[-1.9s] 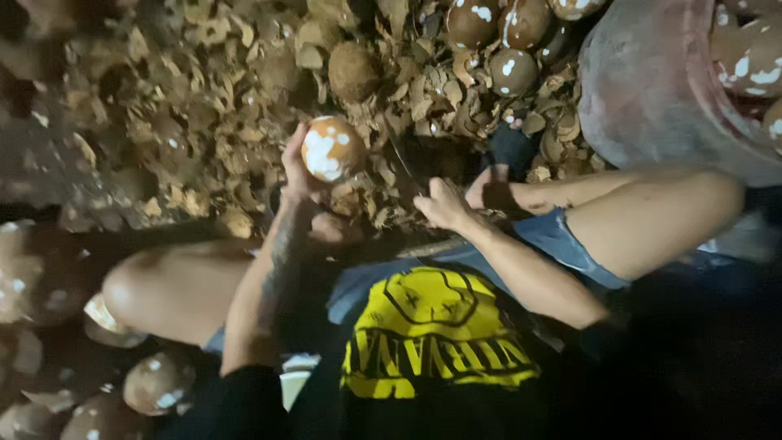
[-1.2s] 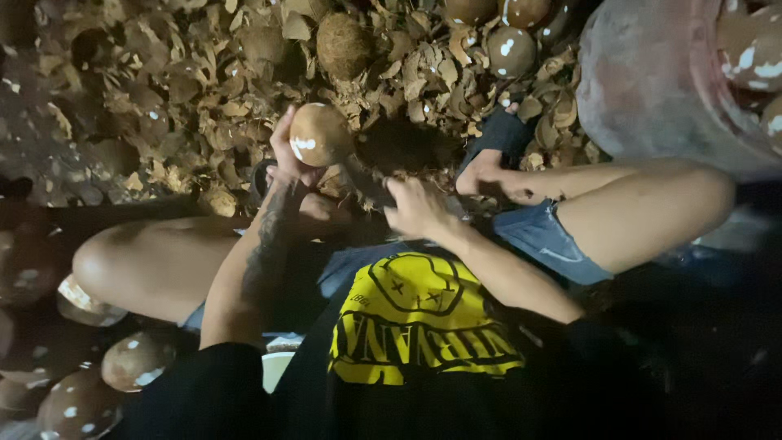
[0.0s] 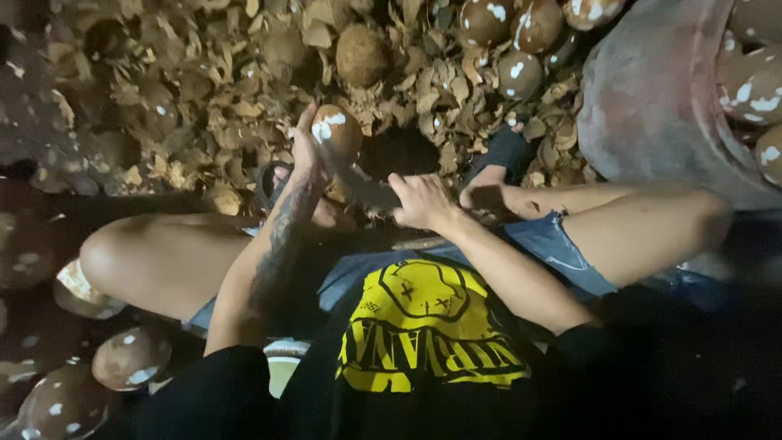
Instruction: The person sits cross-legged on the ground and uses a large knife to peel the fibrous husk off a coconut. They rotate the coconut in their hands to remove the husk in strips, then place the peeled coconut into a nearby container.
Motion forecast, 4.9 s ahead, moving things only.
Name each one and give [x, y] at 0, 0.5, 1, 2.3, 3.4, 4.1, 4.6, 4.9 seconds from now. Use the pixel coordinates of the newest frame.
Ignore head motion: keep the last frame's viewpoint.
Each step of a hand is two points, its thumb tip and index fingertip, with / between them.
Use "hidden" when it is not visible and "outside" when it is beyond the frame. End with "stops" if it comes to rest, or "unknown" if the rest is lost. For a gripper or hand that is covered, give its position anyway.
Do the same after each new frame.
peeled brown coconut with white patches: [336, 133] [322, 131] [323, 131] [320, 131] [320, 149] [373, 127] [462, 45] outside
large dark knife: [363, 186] [406, 155] [402, 174] [356, 172] [401, 90] [407, 121] stops
left hand: [326, 100]/[336, 117] [290, 99]/[320, 100] [292, 105]/[322, 109] [296, 114]/[321, 116] [307, 120]/[323, 130] [365, 88]/[372, 98] outside/[431, 11] outside
right hand: [390, 220]/[392, 190] [406, 192]/[413, 200] [401, 205]/[416, 219] [389, 228]/[394, 207] [405, 115]/[417, 103] [378, 121]/[371, 75] [426, 79]/[449, 2] [446, 5]/outside

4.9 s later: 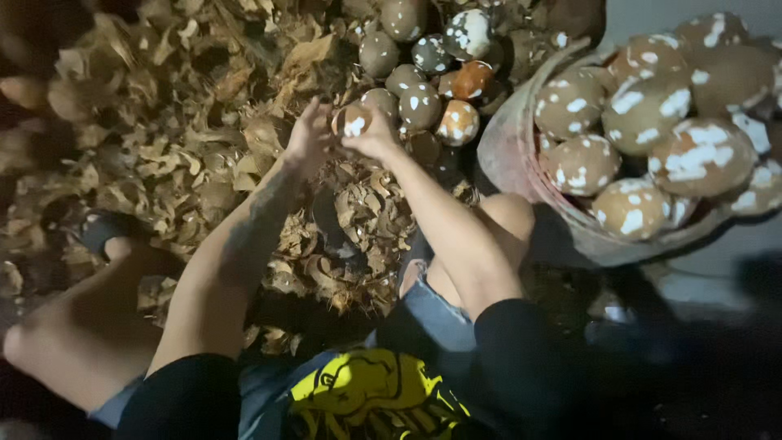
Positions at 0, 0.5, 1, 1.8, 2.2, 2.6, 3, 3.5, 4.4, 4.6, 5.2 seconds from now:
peeled brown coconut with white patches: [353, 123] [356, 84] [376, 65] [370, 69] [370, 69] [370, 69] [370, 69] [370, 69] [370, 69] [370, 69] hidden
hairy brown coconut: [274, 190] [274, 190] [274, 190] [254, 198] [264, 229] [270, 251] [284, 251] [254, 249] [261, 232] [268, 237] [277, 252]
left hand: [322, 94]/[336, 107] [231, 155]/[244, 157] [215, 168]/[220, 170] [186, 215]/[194, 214] [250, 227]/[268, 209] [271, 258]/[277, 223] [273, 247]/[286, 217] [239, 242]/[264, 226] [240, 228]/[265, 216] [245, 230]/[275, 221] [283, 249]/[278, 217]
right hand: [333, 149]/[349, 111] [351, 113]/[352, 68] [382, 91]/[380, 41] [294, 213]/[245, 195] [320, 219]/[288, 203] [305, 235]/[319, 212] [315, 220]/[311, 207] [361, 162]/[365, 153] [323, 165]/[320, 165] [301, 216]/[304, 195] [290, 223]/[287, 220]

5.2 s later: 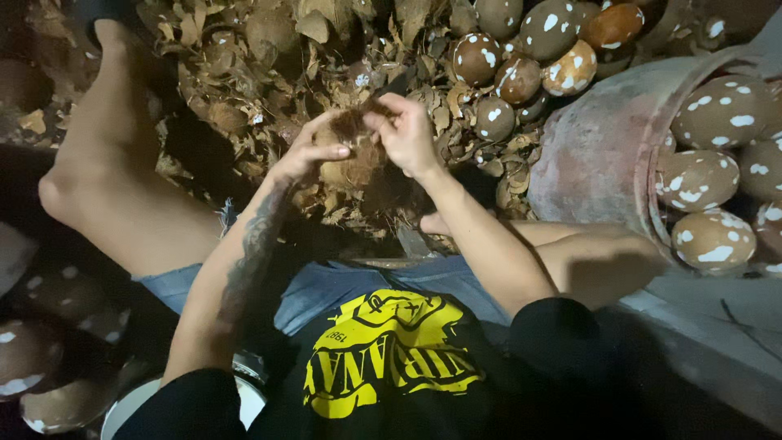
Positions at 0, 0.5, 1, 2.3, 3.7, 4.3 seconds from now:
hairy brown coconut: [352, 156] [352, 164] [350, 177] [342, 148] [349, 197] [328, 149]
left hand: [354, 152]/[350, 108] [348, 160]/[362, 121] [355, 179]/[370, 144] [339, 161]/[341, 116] [353, 218]/[372, 174] [322, 146]/[319, 115]
right hand: [367, 123]/[366, 119] [412, 102]/[400, 77] [357, 142]/[354, 140] [407, 144]/[406, 133] [376, 120]/[374, 123] [423, 14]/outside

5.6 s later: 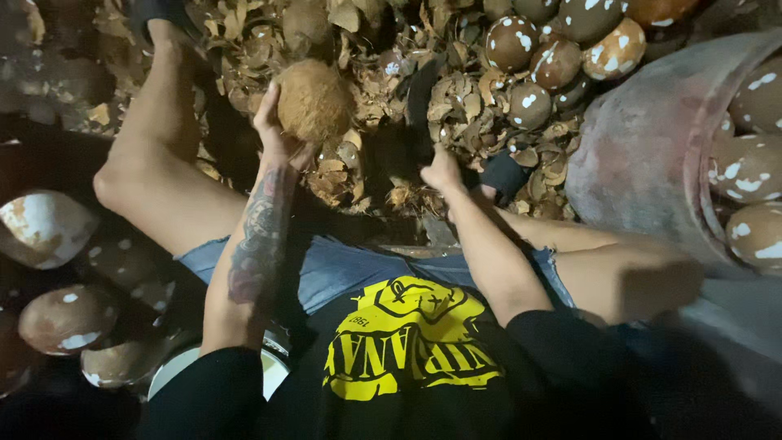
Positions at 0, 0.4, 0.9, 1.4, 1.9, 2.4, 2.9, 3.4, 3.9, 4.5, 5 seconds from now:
large dark knife: [419, 108] [420, 106] [421, 82] [450, 76] [390, 159] [413, 116] [431, 46] [433, 52] [384, 143] [390, 147] [376, 156]
hairy brown coconut: [314, 101] [317, 123] [309, 125] [316, 115] [330, 121] [340, 121] [325, 112] [326, 112] [337, 124] stops
left hand: [276, 87]/[309, 74] [274, 100]/[304, 89] [249, 106]/[300, 81] [277, 96]/[312, 91] [304, 101]/[330, 100] [322, 99]/[332, 93] [302, 98]/[314, 90] [307, 88]/[313, 83] [320, 98]/[326, 92] [309, 98]/[333, 95] [307, 99]/[330, 95]
right hand: [430, 174]/[436, 146] [422, 150]/[434, 133] [403, 115]/[429, 91] [444, 101]/[463, 77] [401, 200]/[410, 183] [414, 148]/[428, 111] [425, 69]/[442, 53] [429, 99]/[416, 107] [390, 191]/[397, 209] [400, 197]/[398, 201] [391, 196]/[391, 202]

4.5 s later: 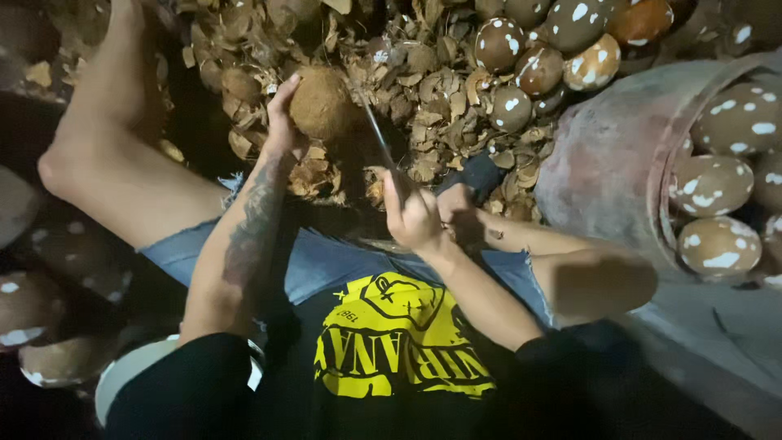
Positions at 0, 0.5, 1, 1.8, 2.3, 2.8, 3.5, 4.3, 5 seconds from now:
large dark knife: [380, 142] [364, 150] [360, 145] [377, 141] [377, 132] [370, 145] [367, 166] [397, 164] [398, 151]
hairy brown coconut: [323, 103] [323, 109] [316, 100] [327, 112] [322, 101] [320, 114] [319, 111] [323, 123] [328, 119]
right hand: [386, 194]/[383, 197] [376, 192]/[376, 198] [381, 195]/[375, 186] [382, 191]/[381, 196] [386, 181]/[390, 190] [380, 181]/[385, 191] [380, 210]/[381, 191] [401, 180]/[403, 191] [400, 190]/[401, 190]

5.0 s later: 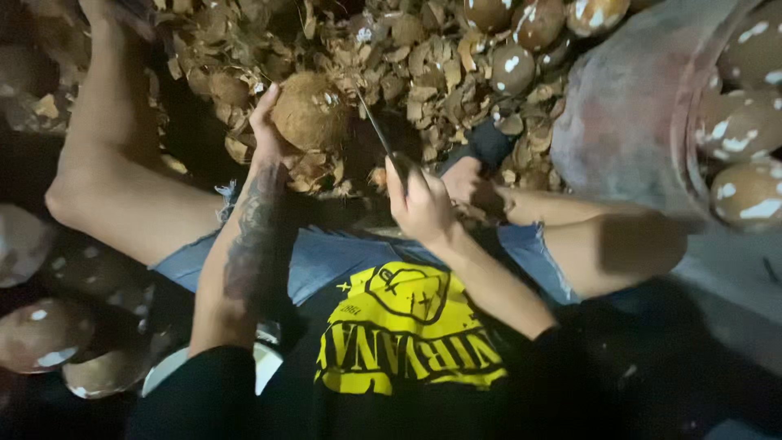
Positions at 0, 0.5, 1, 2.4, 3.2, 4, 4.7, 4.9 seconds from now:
large dark knife: [380, 134] [365, 135] [393, 122] [352, 131] [366, 132] [395, 129] [380, 123] [377, 152]
left hand: [275, 88]/[306, 83] [271, 89]/[308, 79] [271, 92]/[297, 76] [265, 93]/[292, 78] [275, 94]/[305, 84] [269, 79]/[285, 78] [292, 94]/[308, 85] [284, 98]/[304, 91]
right hand: [387, 175]/[390, 175] [380, 176]/[390, 177] [398, 187]/[382, 179] [375, 180]/[372, 181] [374, 173]/[386, 190] [400, 161]/[400, 169] [388, 172]/[391, 189] [383, 186]/[386, 196]

